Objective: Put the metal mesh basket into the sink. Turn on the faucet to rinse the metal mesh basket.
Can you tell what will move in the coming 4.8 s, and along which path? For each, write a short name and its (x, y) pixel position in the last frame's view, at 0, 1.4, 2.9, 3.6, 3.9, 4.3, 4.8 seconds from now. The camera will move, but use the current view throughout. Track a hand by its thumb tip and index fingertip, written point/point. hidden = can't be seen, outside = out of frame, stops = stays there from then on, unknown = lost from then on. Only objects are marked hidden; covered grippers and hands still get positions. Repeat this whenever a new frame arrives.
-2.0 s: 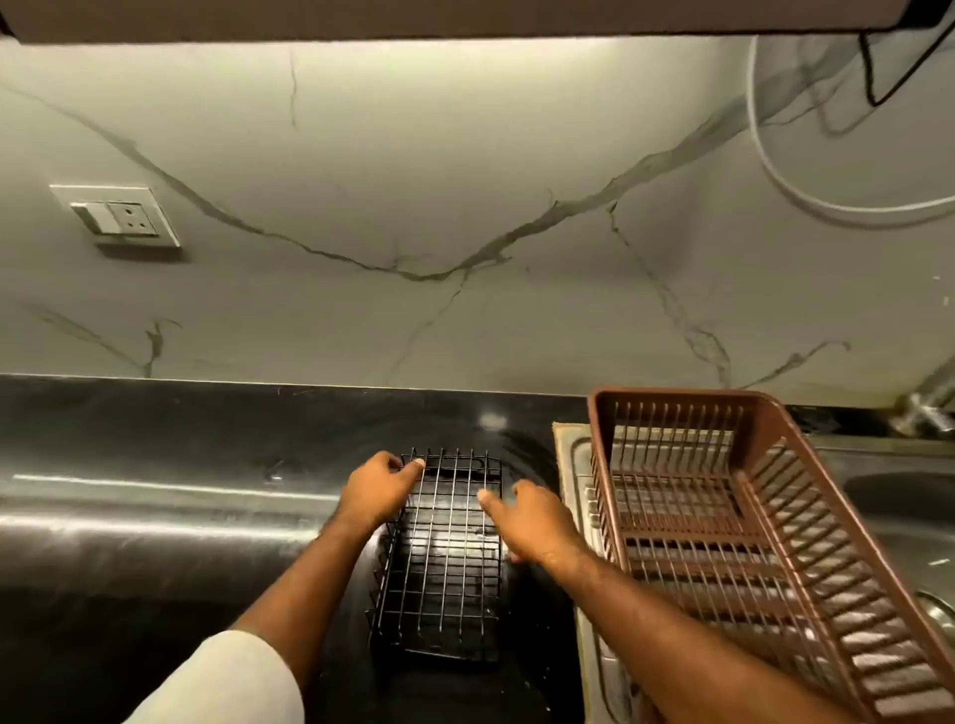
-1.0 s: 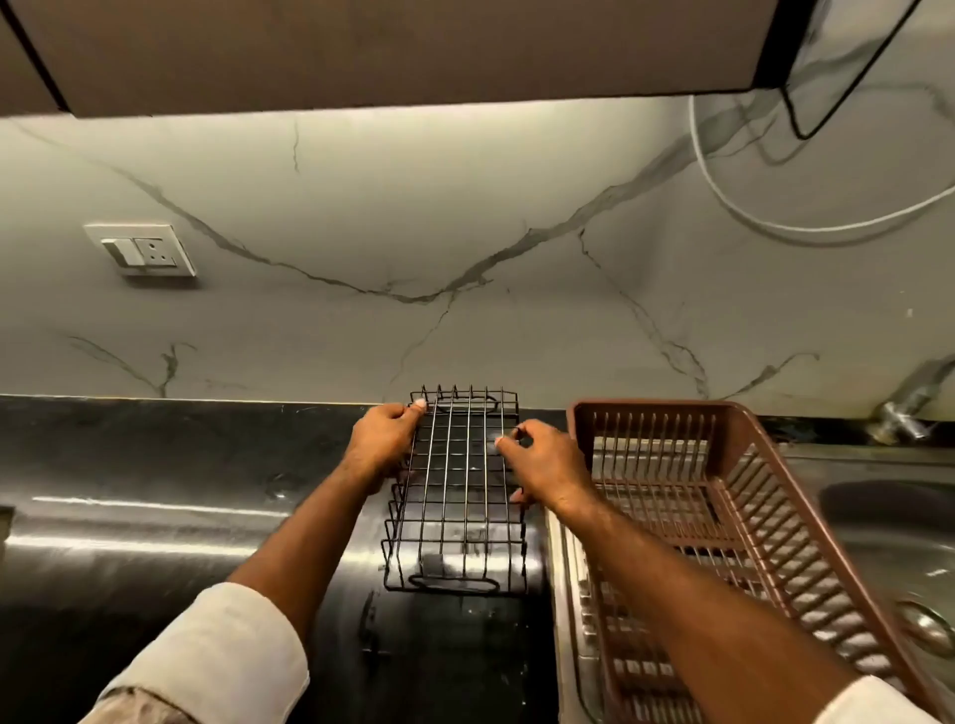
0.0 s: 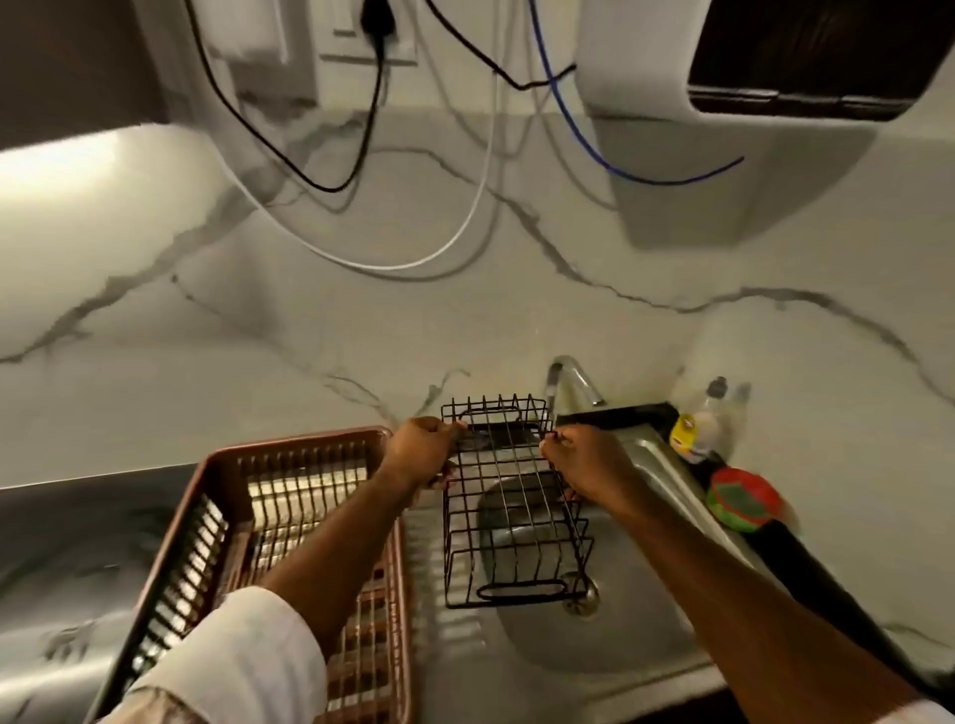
black wire mesh basket: (507, 502) (592, 551) (592, 558) (592, 558) (587, 563) (590, 555) (610, 504)
left hand: (463, 422)/(457, 445) (547, 529)/(543, 536) (561, 414)/(548, 422) (545, 485)/(549, 493) (562, 518)/(548, 517) (566, 516)/(551, 518) (586, 483)/(566, 487)
right hand: (544, 438)/(548, 446) (600, 534)/(604, 522) (602, 511)/(608, 511) (567, 483)/(560, 485) (567, 496)/(564, 490) (568, 486)/(564, 481) (590, 441)/(593, 447)

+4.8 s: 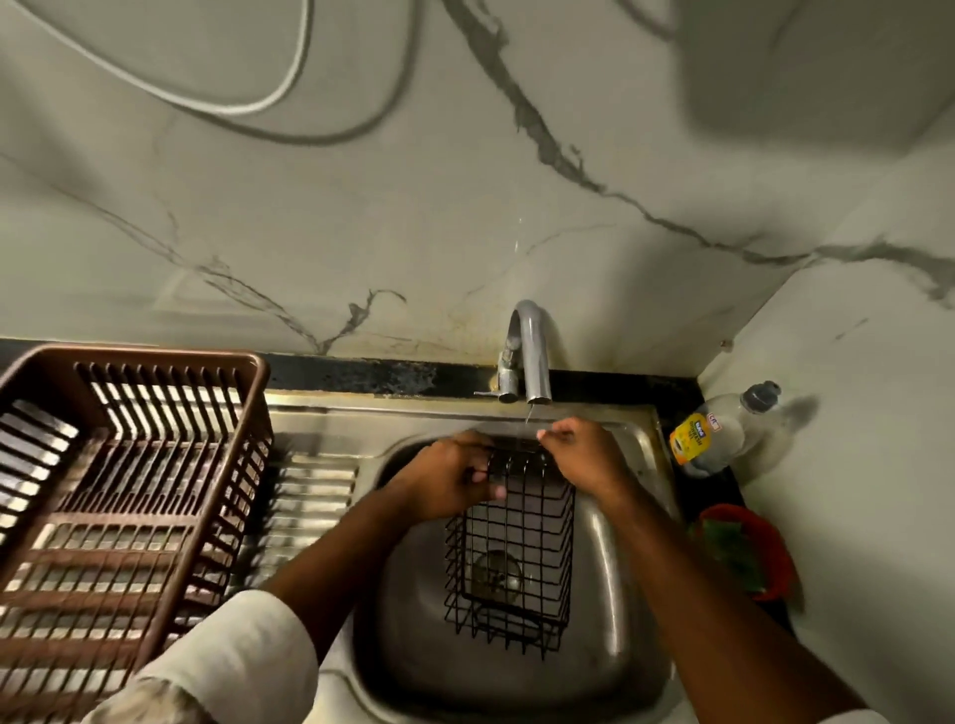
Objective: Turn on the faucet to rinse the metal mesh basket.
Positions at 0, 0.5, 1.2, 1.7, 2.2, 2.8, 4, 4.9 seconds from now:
black wire mesh basket: (512, 545) (537, 507) (548, 495) (530, 478) (546, 487) (575, 475) (543, 489) (536, 477)
left hand: (505, 493)/(478, 489) (547, 470)/(552, 421) (529, 396)/(519, 380) (530, 390)/(536, 395) (533, 406)/(547, 429) (506, 384)/(503, 417) (512, 383)/(528, 401) (561, 403)/(549, 420)
right hand: (539, 430)/(545, 434) (558, 404)/(542, 430) (578, 422)/(563, 448) (593, 450)/(579, 467) (564, 401)/(572, 448) (669, 415)/(667, 442) (566, 401)/(571, 460) (561, 387)/(551, 419)

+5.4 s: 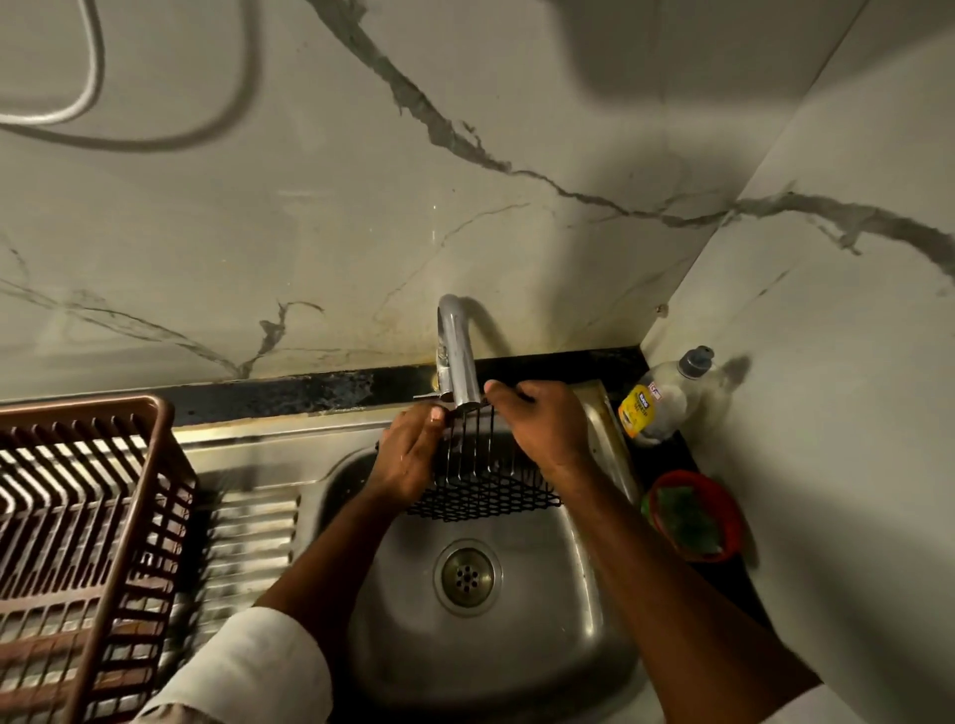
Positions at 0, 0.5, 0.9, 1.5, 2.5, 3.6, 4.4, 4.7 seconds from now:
black wire mesh basket: (483, 467) (477, 484) (500, 473) (500, 500) (499, 489) (482, 510) (476, 507) (469, 510)
left hand: (439, 406)/(454, 421) (498, 405)/(510, 433) (425, 400)/(434, 422) (501, 381)/(480, 401) (435, 394)/(455, 410) (432, 424)/(411, 456) (403, 466)/(419, 473) (396, 464)/(416, 464)
right hand: (491, 379)/(523, 424) (521, 396)/(515, 429) (576, 406)/(575, 429) (494, 410)/(500, 455) (550, 399)/(540, 447) (497, 493)/(531, 505) (500, 630)/(520, 602) (479, 544)/(479, 516)

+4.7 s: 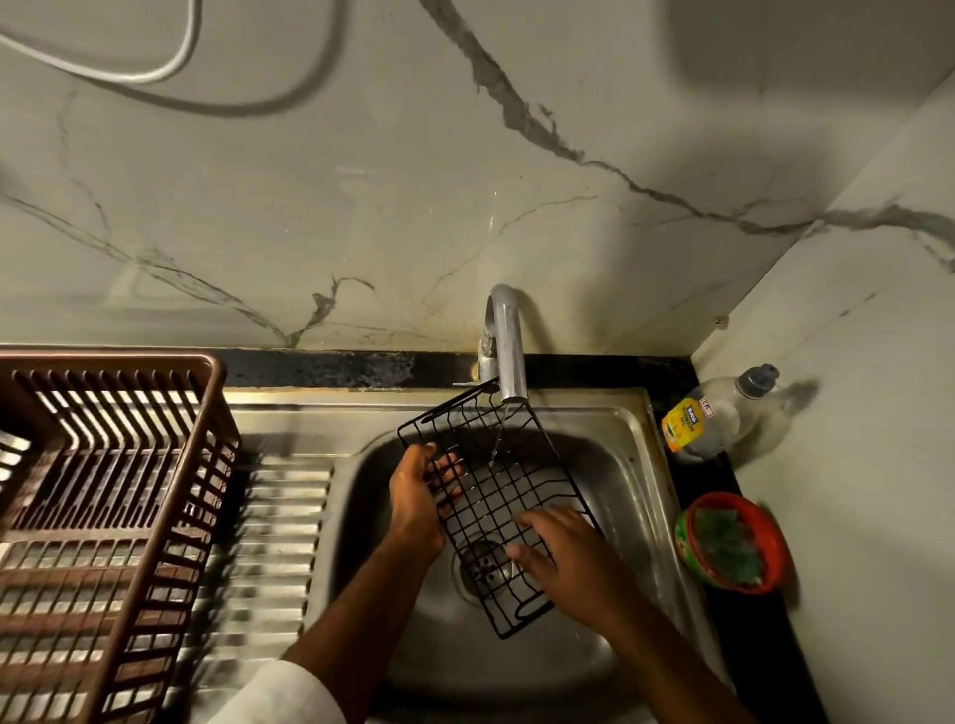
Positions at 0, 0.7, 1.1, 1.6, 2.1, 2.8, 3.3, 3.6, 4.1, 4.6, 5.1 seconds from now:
black wire mesh basket: (500, 505) (530, 506) (515, 486) (503, 504) (503, 493) (511, 495) (480, 519) (476, 498) (477, 521) (485, 492) (463, 483)
left hand: (431, 449)/(450, 451) (457, 434)/(474, 438) (450, 420)/(466, 422) (443, 422)/(461, 430) (451, 408)/(461, 418) (454, 421)/(465, 428) (450, 440)/(445, 438) (419, 424)/(423, 434) (417, 421)/(448, 436) (414, 452)/(440, 488) (401, 445)/(425, 480)
right hand: (507, 540)/(509, 511) (504, 424)/(488, 408) (514, 420)/(495, 404) (488, 454)/(470, 474) (480, 524)/(465, 547) (502, 462)/(503, 485) (508, 470)/(501, 451) (454, 532)/(454, 519) (525, 503)/(497, 513) (550, 457)/(526, 472) (481, 443)/(533, 401)

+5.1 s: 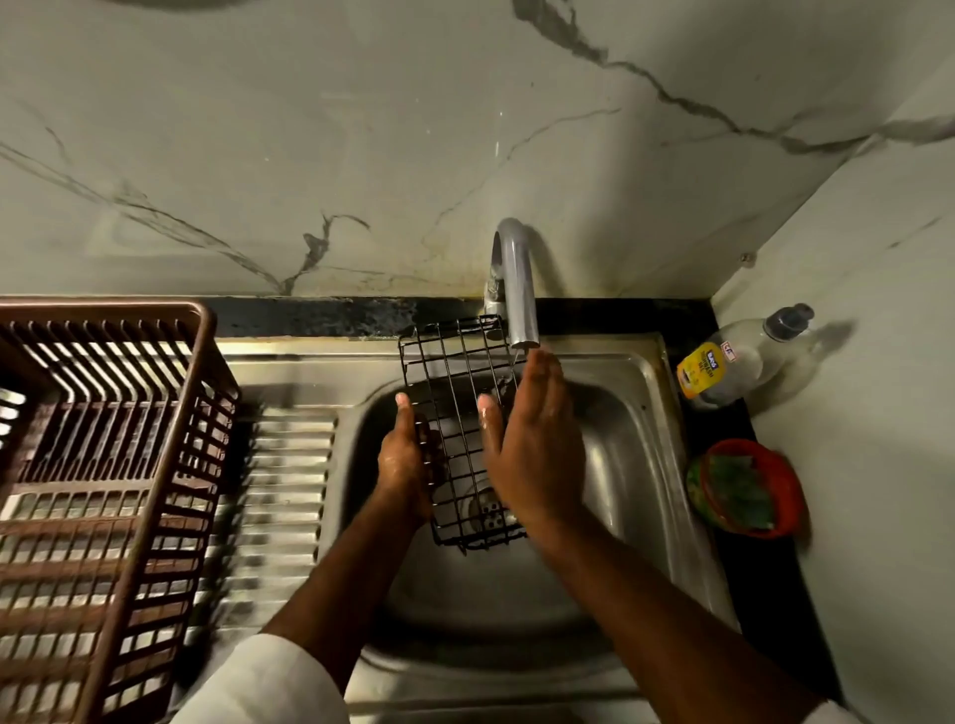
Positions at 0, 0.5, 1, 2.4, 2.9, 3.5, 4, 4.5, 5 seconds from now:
black wire mesh basket: (470, 433) (492, 469) (493, 487) (520, 506) (501, 481) (510, 452) (540, 459) (546, 450) (519, 484)
left hand: (404, 395)/(431, 430) (459, 412)/(461, 459) (545, 488)/(552, 492) (466, 483)/(460, 439) (469, 474)/(436, 414) (466, 454)/(440, 403) (493, 451)/(486, 390) (518, 409)/(490, 377) (519, 456)/(481, 399)
right hand: (488, 391)/(544, 347) (540, 511)/(541, 480) (524, 447)/(567, 431) (506, 416)/(493, 411) (532, 425)/(526, 425) (499, 526)/(538, 492) (459, 582)/(452, 532) (483, 438)/(457, 426) (548, 374)/(508, 396)

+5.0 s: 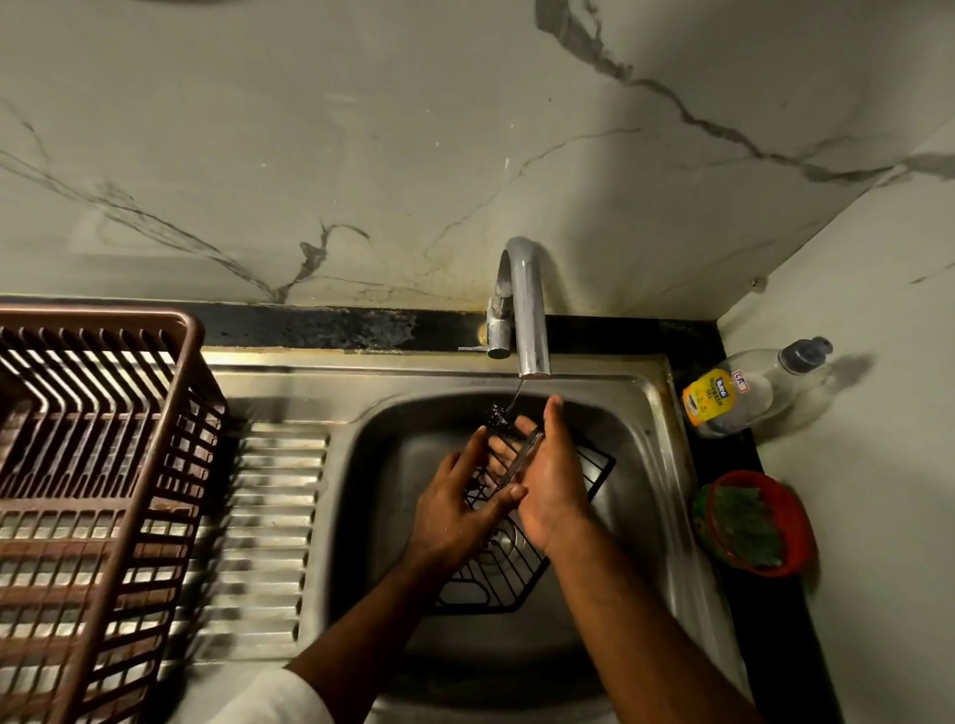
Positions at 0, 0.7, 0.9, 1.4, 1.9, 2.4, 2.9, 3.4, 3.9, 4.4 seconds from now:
black wire mesh basket: (519, 515) (484, 457) (507, 447) (555, 480) (548, 507) (530, 490) (530, 477) (510, 464) (522, 495) (503, 532)
left hand: (521, 486)/(481, 422) (531, 436)/(536, 383) (492, 452)/(492, 400) (454, 414)/(470, 426) (472, 419)/(484, 432) (506, 387)/(523, 406) (554, 408)/(541, 394) (442, 443)/(463, 432) (417, 436)/(445, 464) (450, 530)/(447, 532)
right hand: (554, 400)/(509, 419) (560, 422)/(525, 410) (589, 440)/(547, 426) (645, 514)/(629, 517) (668, 520)/(660, 552) (577, 448)/(568, 498) (564, 429)/(530, 458) (588, 430)/(554, 456) (552, 496)/(537, 531) (508, 621)/(533, 617)

